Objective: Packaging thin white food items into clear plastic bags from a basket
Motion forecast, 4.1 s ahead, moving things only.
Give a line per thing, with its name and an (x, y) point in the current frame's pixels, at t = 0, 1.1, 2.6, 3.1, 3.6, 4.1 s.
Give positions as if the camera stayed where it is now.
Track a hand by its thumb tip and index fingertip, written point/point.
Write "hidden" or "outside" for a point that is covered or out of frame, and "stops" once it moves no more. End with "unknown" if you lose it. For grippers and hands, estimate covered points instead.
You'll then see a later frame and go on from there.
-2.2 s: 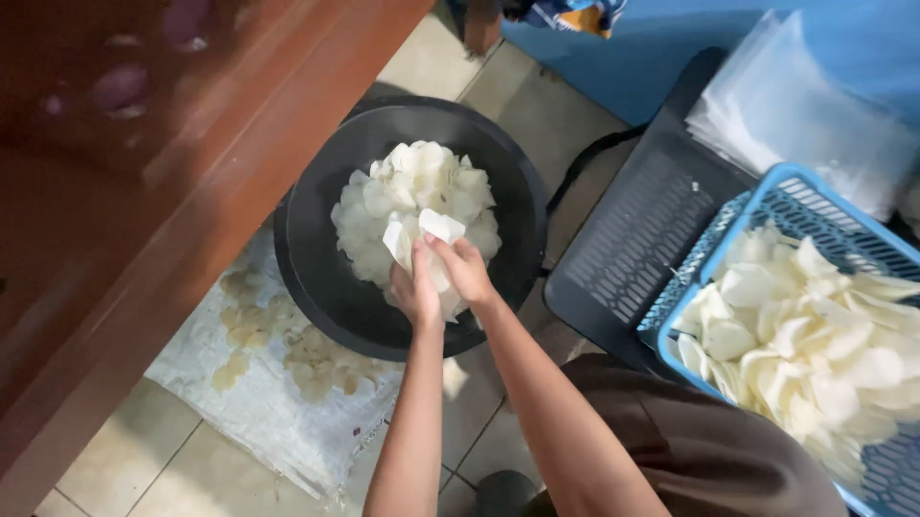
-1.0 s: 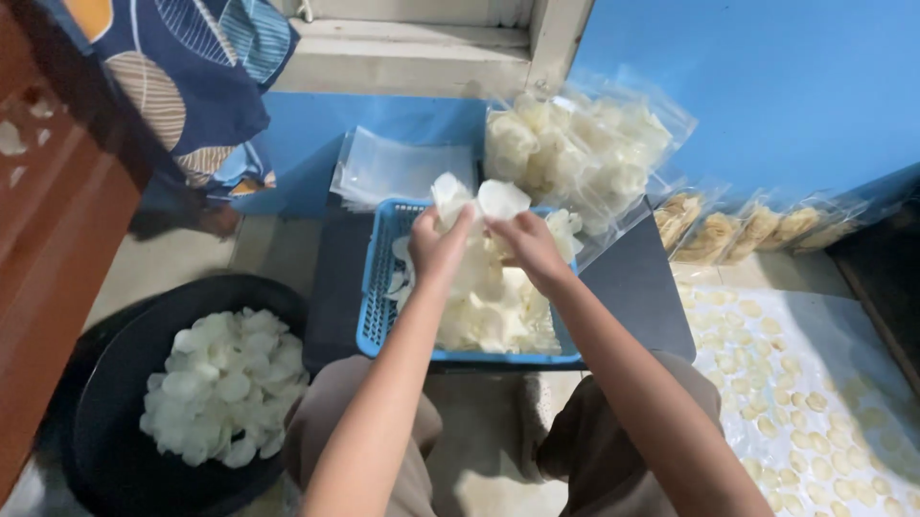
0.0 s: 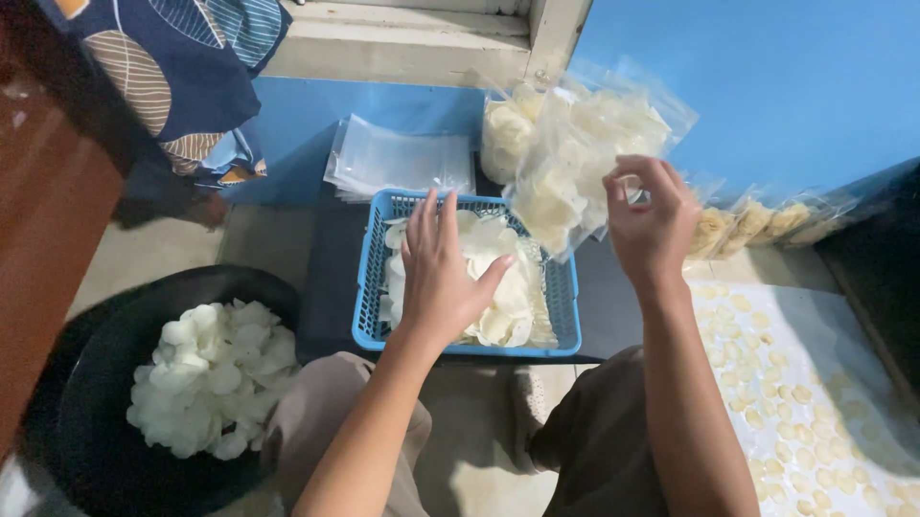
clear zip bag partly filled with chips: (563, 194) (440, 270) (464, 268) (471, 271) (465, 272) (456, 270)
thin white chip: hidden hidden hidden (524, 193) (474, 230) hidden
left hand: (508, 259)/(452, 191) (451, 301)/(446, 196) (443, 249)/(468, 215) (454, 240)/(469, 208) (448, 235)/(457, 205) (441, 234)/(447, 204)
right hand: (607, 175)/(609, 176) (480, 284)/(470, 249) (526, 282)/(529, 271) (540, 193)/(567, 165) (481, 237)/(473, 235) (513, 196)/(497, 203)

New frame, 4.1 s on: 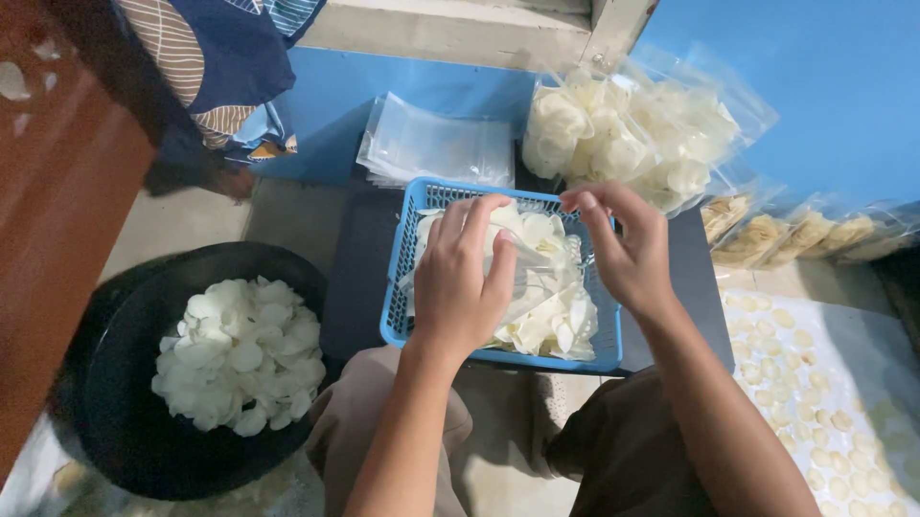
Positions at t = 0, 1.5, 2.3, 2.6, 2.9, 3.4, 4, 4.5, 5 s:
clear zip bag partly filled with chips: (515, 273) (503, 263) (570, 233) (567, 236) (569, 248) (558, 189) (611, 162) (597, 155) (571, 193)
left hand: (504, 234)/(510, 200) (441, 202)/(420, 147) (519, 233)/(535, 204) (502, 225)/(525, 208) (514, 217)/(535, 204) (610, 303)/(540, 186) (539, 181)/(556, 148) (530, 193)/(543, 172) (598, 271)/(546, 169)
right hand: (581, 195)/(560, 201) (530, 247)/(529, 249) (605, 208)/(575, 204) (617, 210)/(589, 231) (553, 275)/(580, 188) (580, 236)/(583, 173) (663, 208)/(635, 204) (644, 194)/(612, 214) (589, 233)/(608, 184)

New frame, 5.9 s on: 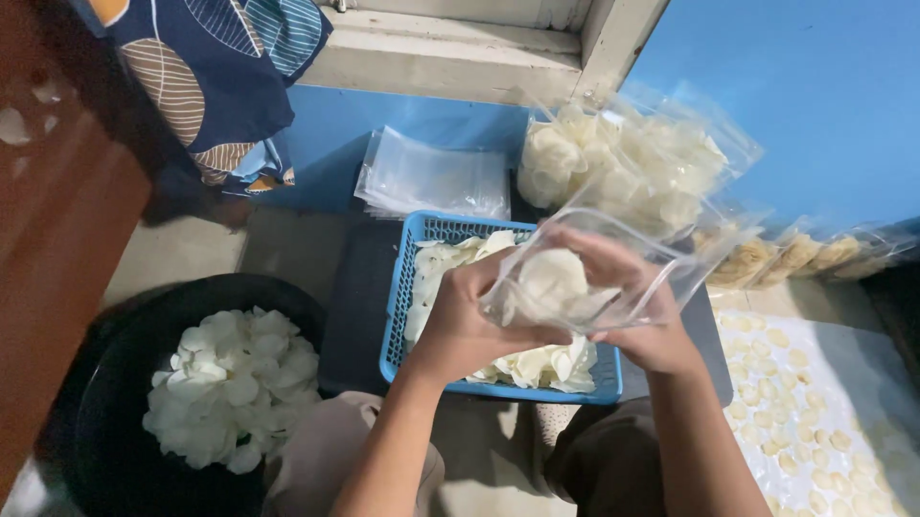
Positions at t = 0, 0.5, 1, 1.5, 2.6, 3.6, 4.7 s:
clear zip bag partly filled with chips: (563, 284) (556, 297) (560, 269) (518, 291) (460, 241) (495, 245) (526, 263)
left hand: (561, 340)/(551, 266) (554, 373)/(556, 281) (515, 275)/(544, 207) (417, 240)/(463, 221) (425, 258)/(478, 188) (477, 335)/(483, 196) (480, 247)/(493, 210)
right hand: (579, 344)/(561, 231) (577, 358)/(562, 256) (604, 255)/(603, 199) (538, 316)/(537, 229) (509, 306)/(520, 207) (550, 282)/(542, 203) (626, 235)/(566, 206)

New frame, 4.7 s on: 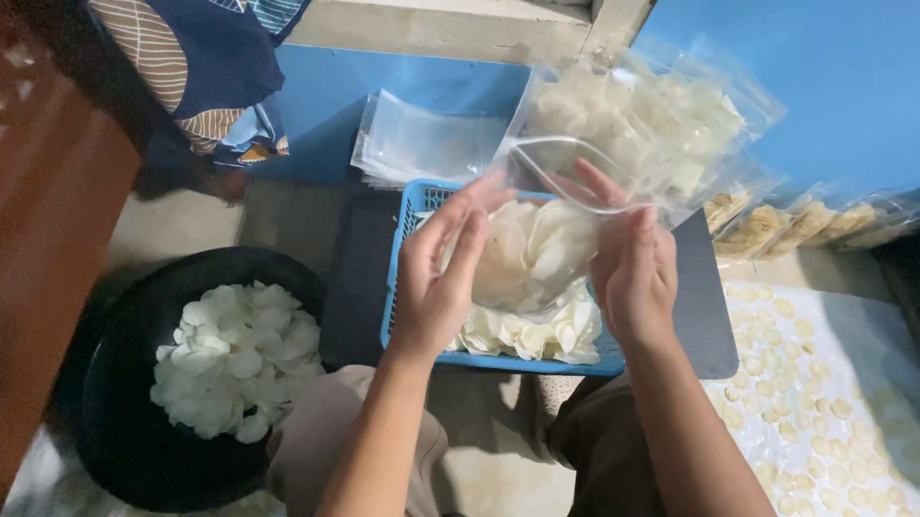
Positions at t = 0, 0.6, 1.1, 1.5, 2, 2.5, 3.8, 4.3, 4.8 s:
clear zip bag partly filled with chips: (535, 237) (495, 263) (480, 293) (495, 286) (556, 281) (539, 280) (519, 280) (518, 278) (516, 288)
thin white chip: hidden hidden hidden hidden hidden hidden hidden (598, 235) (536, 276)
left hand: (485, 219)/(499, 179) (442, 201)/(457, 183) (432, 247)/(463, 262) (435, 244)/(480, 234) (514, 254)/(549, 242) (500, 244)/(535, 226) (482, 243)/(512, 228) (485, 248)/(520, 234) (500, 262)/(517, 232)
right hand: (645, 206)/(579, 175) (529, 255)/(490, 229) (556, 253)/(546, 233) (527, 262)/(527, 249) (556, 231)/(553, 226) (612, 198)/(629, 186) (561, 317)/(558, 281) (605, 225)/(607, 198) (564, 271)/(534, 273)

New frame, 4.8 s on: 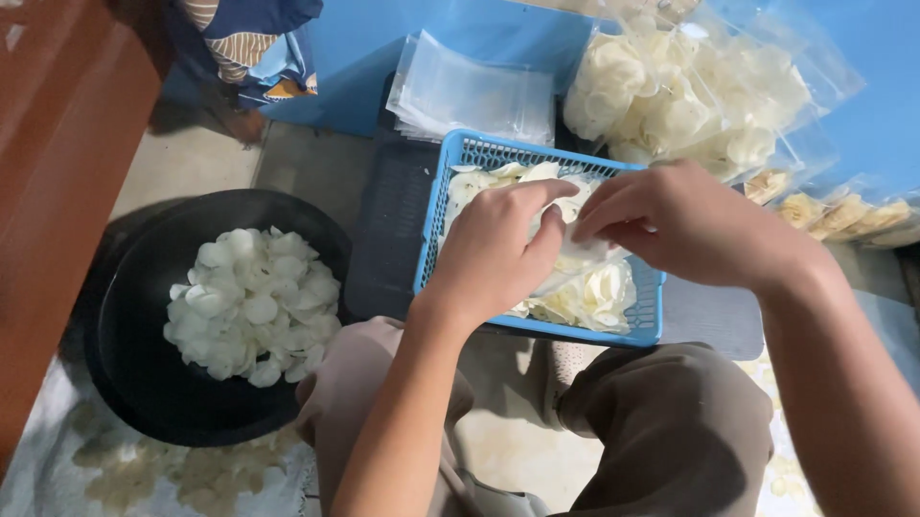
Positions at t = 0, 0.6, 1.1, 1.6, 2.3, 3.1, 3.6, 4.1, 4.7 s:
clear zip bag partly filled with chips: (563, 251) (567, 258) (567, 263) (560, 241) (573, 238) (593, 253) (587, 257) (583, 271) (587, 229)
left hand: (551, 221)/(568, 192) (546, 218)/(561, 212) (546, 211)/(576, 216) (519, 208)/(548, 184) (533, 211)/(572, 180) (568, 227)/(583, 212) (568, 222)/(583, 186) (562, 211)/(597, 204) (544, 207)/(583, 178)
right hand: (614, 238)/(581, 238) (578, 227)/(573, 257) (573, 239)/(549, 260) (616, 179)/(562, 193) (633, 239)/(630, 221) (603, 224)/(603, 220) (610, 233)/(632, 248) (592, 234)/(589, 257) (630, 277)/(625, 252)

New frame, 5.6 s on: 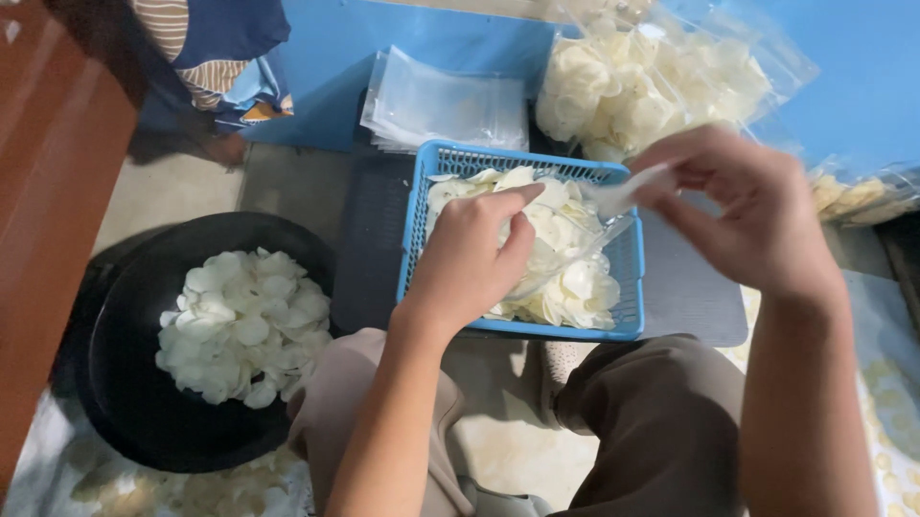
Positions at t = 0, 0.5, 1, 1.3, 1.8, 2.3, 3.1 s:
clear zip bag partly filled with chips: (558, 238) (542, 264) (530, 260) (537, 261) (544, 264) (538, 272) (540, 272)
left hand: (520, 226)/(539, 193) (508, 214)/(541, 203) (498, 213)/(531, 192) (503, 217)/(537, 200) (513, 229)/(527, 194) (504, 220)/(538, 197) (510, 219)/(544, 199)
right hand: (643, 205)/(644, 168) (533, 241)/(527, 251) (528, 232)/(505, 234) (542, 233)/(522, 245) (564, 245)/(551, 268) (536, 260)/(540, 273) (549, 253)/(555, 271)

